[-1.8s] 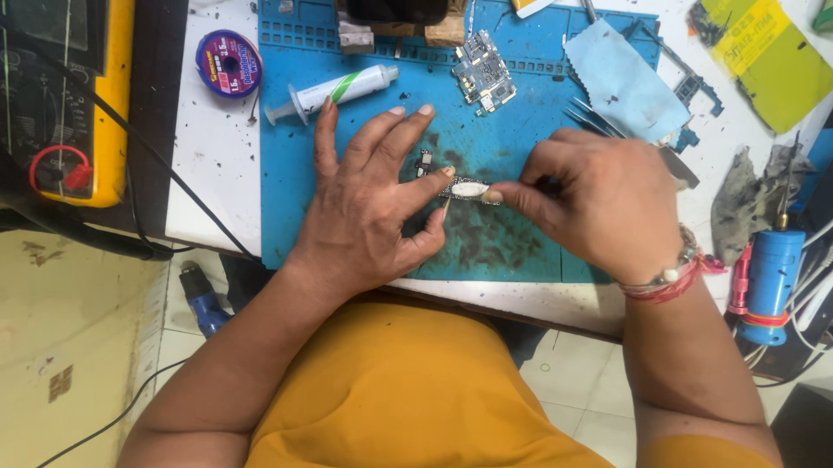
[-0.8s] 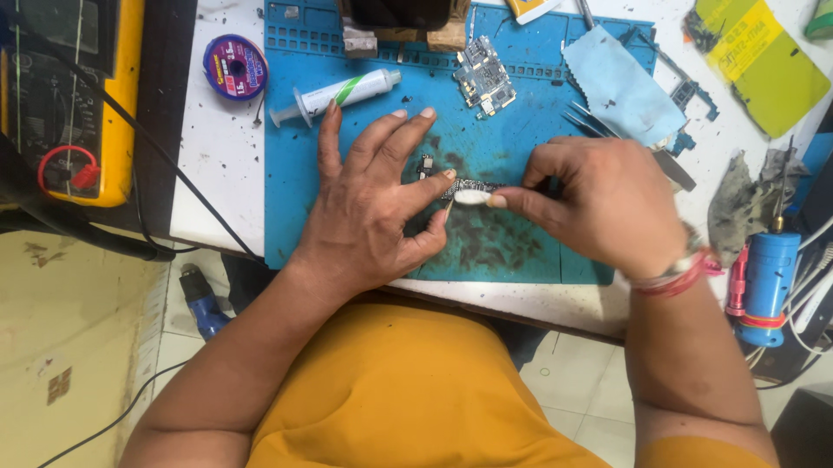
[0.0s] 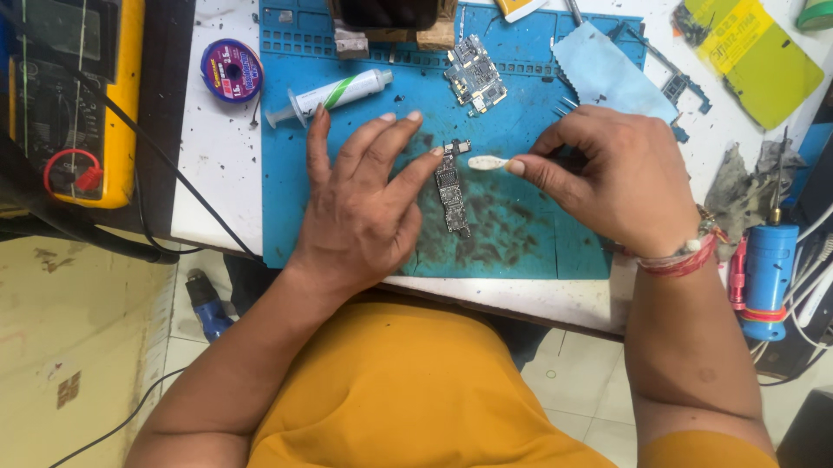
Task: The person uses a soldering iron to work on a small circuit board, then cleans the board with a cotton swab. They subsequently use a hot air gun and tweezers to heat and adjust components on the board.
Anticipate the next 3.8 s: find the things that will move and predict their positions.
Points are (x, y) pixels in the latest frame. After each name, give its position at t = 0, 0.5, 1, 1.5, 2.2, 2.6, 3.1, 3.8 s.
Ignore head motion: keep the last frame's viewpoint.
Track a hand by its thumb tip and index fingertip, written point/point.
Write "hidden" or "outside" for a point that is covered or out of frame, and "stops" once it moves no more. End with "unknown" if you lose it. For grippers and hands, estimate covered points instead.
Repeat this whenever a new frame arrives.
white toothbrush: (500, 162) (466, 193) (481, 193) (463, 206) (487, 180) (482, 202) (494, 215) (480, 212)
left hand: (424, 199)/(437, 155) (464, 244)/(440, 156) (464, 242)/(442, 157) (464, 243)/(445, 157) (466, 250)/(443, 144) (464, 237)/(449, 144) stops
right hand: (516, 174)/(546, 159) (485, 198)/(511, 183) (478, 199)/(512, 187) (483, 208)/(515, 194) (515, 190)/(534, 174) (499, 208)/(523, 196) (500, 221)/(528, 208) (481, 215)/(514, 200)

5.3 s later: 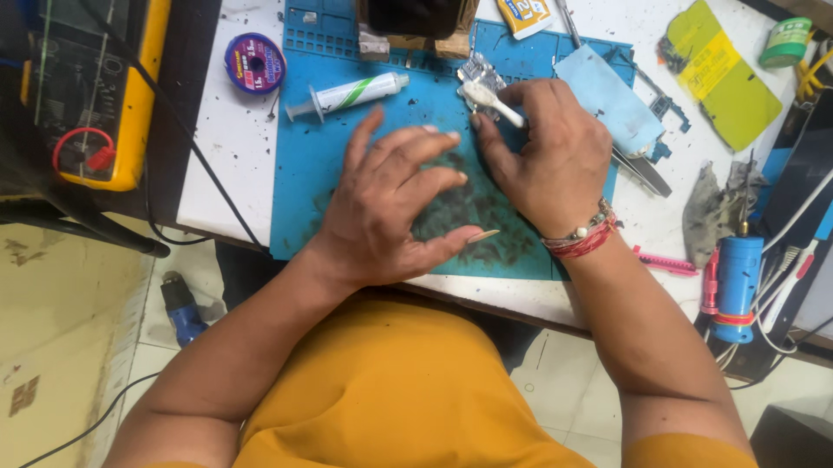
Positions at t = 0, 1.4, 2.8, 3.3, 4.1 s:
white toothbrush: (509, 114) (577, 119) stops
square blue circuit board: (479, 81) (464, 162) (472, 166) stops
black and yellow hot air gun: hidden outside (511, 209) (221, 180) (320, 148)
left hand: (480, 235)/(455, 179) (38, 140)/outside (487, 299)/(452, 201) (150, 347)/(119, 233) (377, 95)/(354, 135)
right hand: (479, 119)/(510, 101) (459, 192)/(488, 147) (479, 238)/(478, 219) (628, 114)/(642, 115) (565, 136)/(580, 131)

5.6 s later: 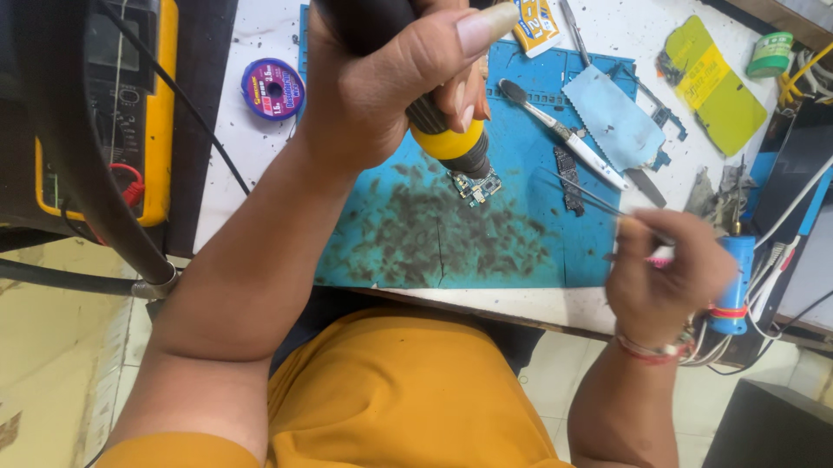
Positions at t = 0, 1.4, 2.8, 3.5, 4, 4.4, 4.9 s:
square blue circuit board: (475, 182) (446, 176) (444, 183) stops
black and yellow hot air gun: (423, 104) (401, 96) (419, 117) (421, 121) (421, 121) stops
metal tweezers: (608, 208) (494, 170) (539, 230) (534, 225) stops
left hand: (476, 25)/(454, 88) (433, 4)/(409, 57) (456, 44)/(450, 86) (450, 73)/(473, 81) (449, 72)/(481, 70) (456, 72)/(477, 66) (447, 54)/(453, 83)
right hand: (627, 217)/(640, 215) (456, 206)/(480, 162) (511, 229)/(517, 209) (504, 225)/(509, 205) stops

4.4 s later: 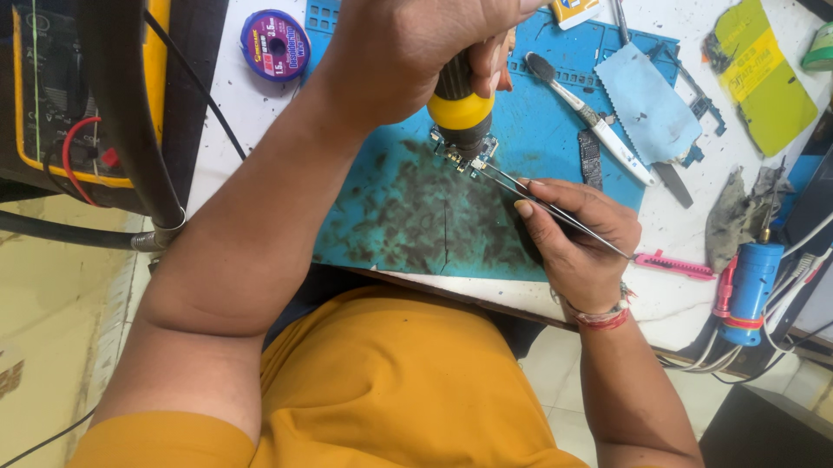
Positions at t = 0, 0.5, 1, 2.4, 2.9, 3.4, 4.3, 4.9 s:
left hand: (505, 27)/(532, 21) (499, 2)/(498, 40) (500, 12)/(519, 23) (517, 32)/(546, 23) (501, 20)/(530, 22) (505, 19)/(525, 22) (507, 14)/(521, 30) outside/(525, 16)

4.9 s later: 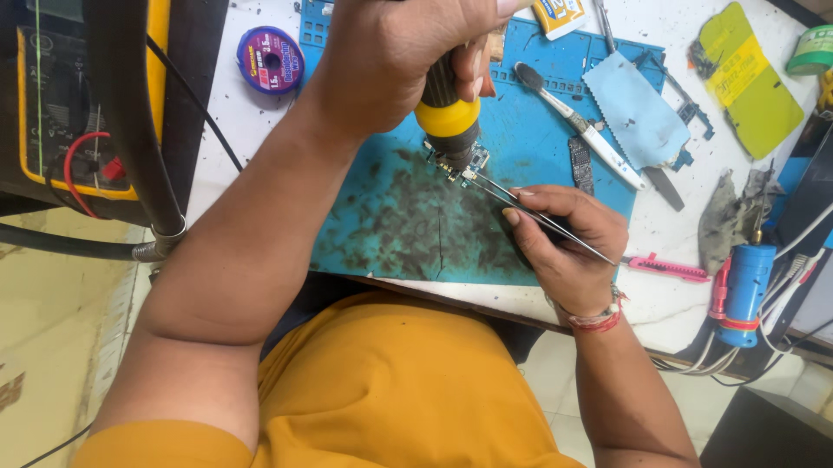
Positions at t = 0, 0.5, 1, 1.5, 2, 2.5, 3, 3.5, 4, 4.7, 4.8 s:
black and yellow hot air gun: (440, 87) (442, 85) (441, 83) (444, 83) (443, 90) (448, 97) (444, 91) (443, 89) (326, 32) (403, 36) (426, 60)
metal tweezers: (544, 220) (546, 217) (545, 217) (551, 216) (539, 229) (536, 230) (538, 227) (565, 223) (528, 133) (539, 172) (567, 199)
left hand: (489, 19)/(503, 36) outside/(486, 59) outside/(487, 55) outside/(495, 47) (494, 18)/(528, 25) (497, 39)/(521, 39) (489, 37)/(520, 30) (493, 27)/(516, 19) outside/(330, 2) outside outside
right hand: (512, 213)/(522, 197) (515, 213)/(524, 197) (515, 212)/(523, 197) (524, 210)/(534, 196) (517, 226)/(531, 210) (511, 223)/(524, 209) (512, 219)/(525, 204) (540, 214)/(547, 195) (419, 167)/(514, 108) (472, 199)/(534, 148) (527, 196)/(554, 165)

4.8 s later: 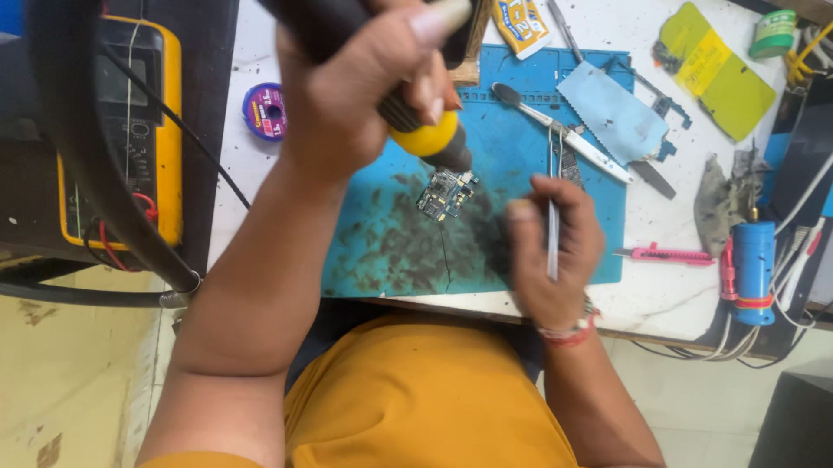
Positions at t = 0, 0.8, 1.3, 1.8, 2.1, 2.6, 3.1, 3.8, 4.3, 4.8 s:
black and yellow hot air gun: (398, 107) (420, 128) (426, 129) (424, 131) stops
metal tweezers: (554, 208) (550, 220) (549, 219) (552, 230) (541, 243) (509, 250) (511, 250) (505, 250) stops
left hand: (414, 22)/(423, 49) (460, 62)/(485, 52) (460, 74)/(479, 66) (463, 78)/(484, 66) (461, 80)/(485, 65) (462, 81)/(491, 60) (461, 82)/(487, 64) (462, 84)/(489, 66) (462, 79)/(485, 72) (457, 84)/(487, 66)
right hand: (517, 210)/(538, 177) (529, 217)/(536, 197) (527, 217)/(534, 197) (527, 226)/(534, 210) (517, 237)/(525, 222) (497, 244)/(500, 232) (500, 242)/(502, 232) (495, 245)/(498, 234) (493, 248)/(493, 237) (491, 247)/(492, 237)

